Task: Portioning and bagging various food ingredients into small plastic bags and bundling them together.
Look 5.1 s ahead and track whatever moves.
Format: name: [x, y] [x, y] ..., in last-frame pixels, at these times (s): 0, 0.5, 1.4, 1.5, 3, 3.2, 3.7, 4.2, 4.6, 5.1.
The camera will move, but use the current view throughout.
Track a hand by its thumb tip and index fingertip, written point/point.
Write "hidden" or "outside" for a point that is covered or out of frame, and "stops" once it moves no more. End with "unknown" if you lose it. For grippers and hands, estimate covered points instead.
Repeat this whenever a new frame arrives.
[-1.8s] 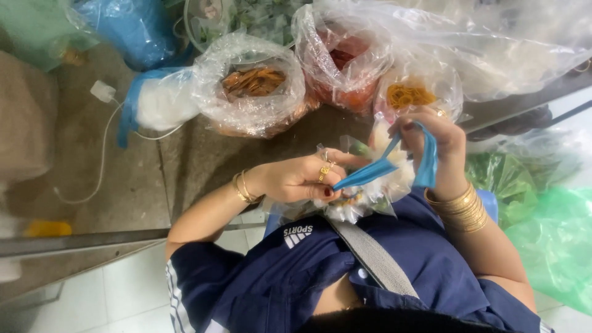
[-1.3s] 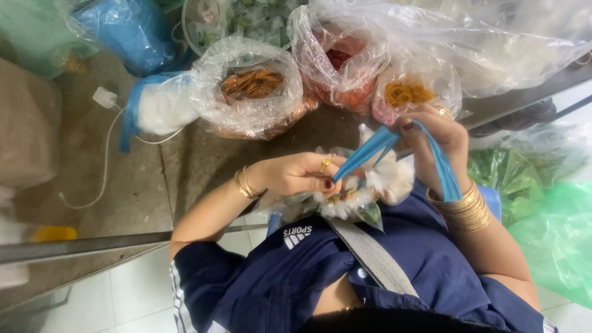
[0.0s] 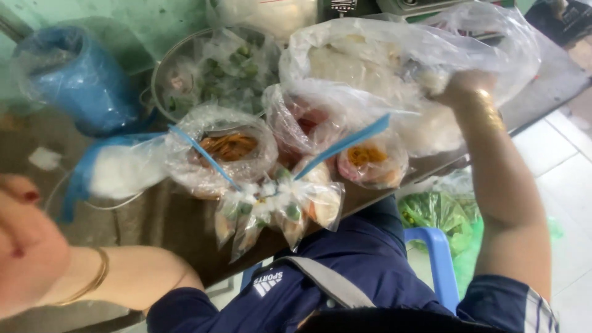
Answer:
small clear bag of pale food: hidden hidden [282, 203] [261, 219] [221, 308] [219, 321] [198, 287] [216, 214] [221, 206] [224, 208]
orange-brown dried food slice: hidden hidden hidden hidden hidden hidden hidden [226, 131] [216, 152] [223, 160]
left hand: outside/[23, 240] outside/[17, 280] [256, 190]/[246, 146] [261, 183]/[262, 145] outside outside/[184, 314] outside/[198, 317] [209, 230]/[208, 221] [215, 188]/[217, 183] [212, 208]/[216, 205]
right hand: [427, 96]/[451, 93] [456, 67]/[471, 81] [311, 129]/[308, 138] [285, 153]/[279, 155] [245, 318]/[248, 298] outside/[254, 331] [233, 157]/[229, 158] [235, 123]/[240, 122] [241, 144]/[237, 146] [243, 156]/[236, 152]

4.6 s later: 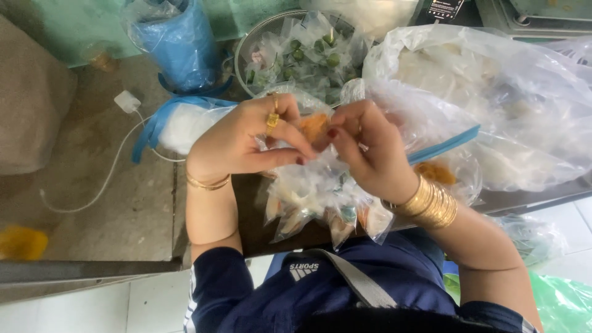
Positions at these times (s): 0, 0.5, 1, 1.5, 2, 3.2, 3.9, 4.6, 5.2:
small clear bag of pale food: [307, 180] [310, 183] [312, 186] [304, 176] [307, 152] [297, 165] [289, 139] [243, 89] [252, 79]
orange-brown dried food slice: [314, 127] [316, 137] [321, 195] [310, 190] [312, 166] [300, 176] hidden hidden hidden
red-orange food piece: hidden hidden hidden hidden hidden [315, 111] [288, 148] hidden hidden
left hand: [304, 162]/[310, 157] [298, 180]/[303, 178] [312, 174]/[318, 178] [324, 150]/[330, 148] [318, 100]/[321, 99] [305, 132]/[306, 129] [256, 89]/[243, 90] [226, 54]/[237, 56] [244, 48]/[247, 52]
right hand: [340, 125]/[337, 126] [337, 137]/[331, 131] [344, 146]/[325, 146] [370, 119]/[374, 125] [374, 131]/[382, 142] [341, 106]/[329, 108] [298, 94]/[314, 93] [317, 74]/[311, 65] [328, 36]/[321, 38]

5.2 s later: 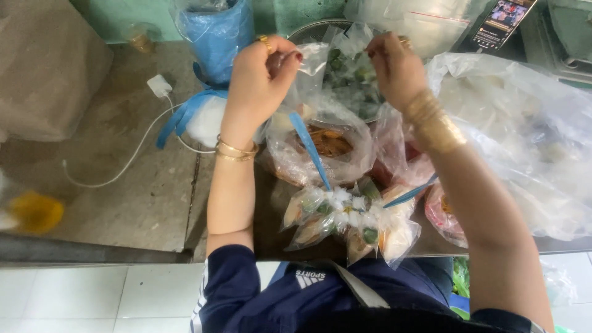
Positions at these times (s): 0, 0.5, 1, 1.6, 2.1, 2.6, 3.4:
small clear bag of pale food: [301, 88] [366, 158] [366, 158] [368, 161] [379, 166] [385, 169] [396, 189]
small packet with green citrus: [364, 72] [383, 154] [368, 160] [372, 166] [377, 173] [383, 172] [393, 197]
yellow rubber band: hidden hidden hidden hidden hidden [451, 198] [431, 174]
left hand: [299, 56]/[301, 60] [376, 145]/[391, 120] [372, 139]/[383, 131] [386, 152]/[398, 128] [393, 145]/[400, 148] [400, 149]/[407, 149] [422, 180]/[433, 169]
right hand: [379, 52]/[371, 53] [378, 125]/[394, 111] [380, 156]/[385, 130] [382, 141]/[389, 131] [490, 191]/[480, 196] [464, 204]/[457, 203] [449, 174]/[445, 176]

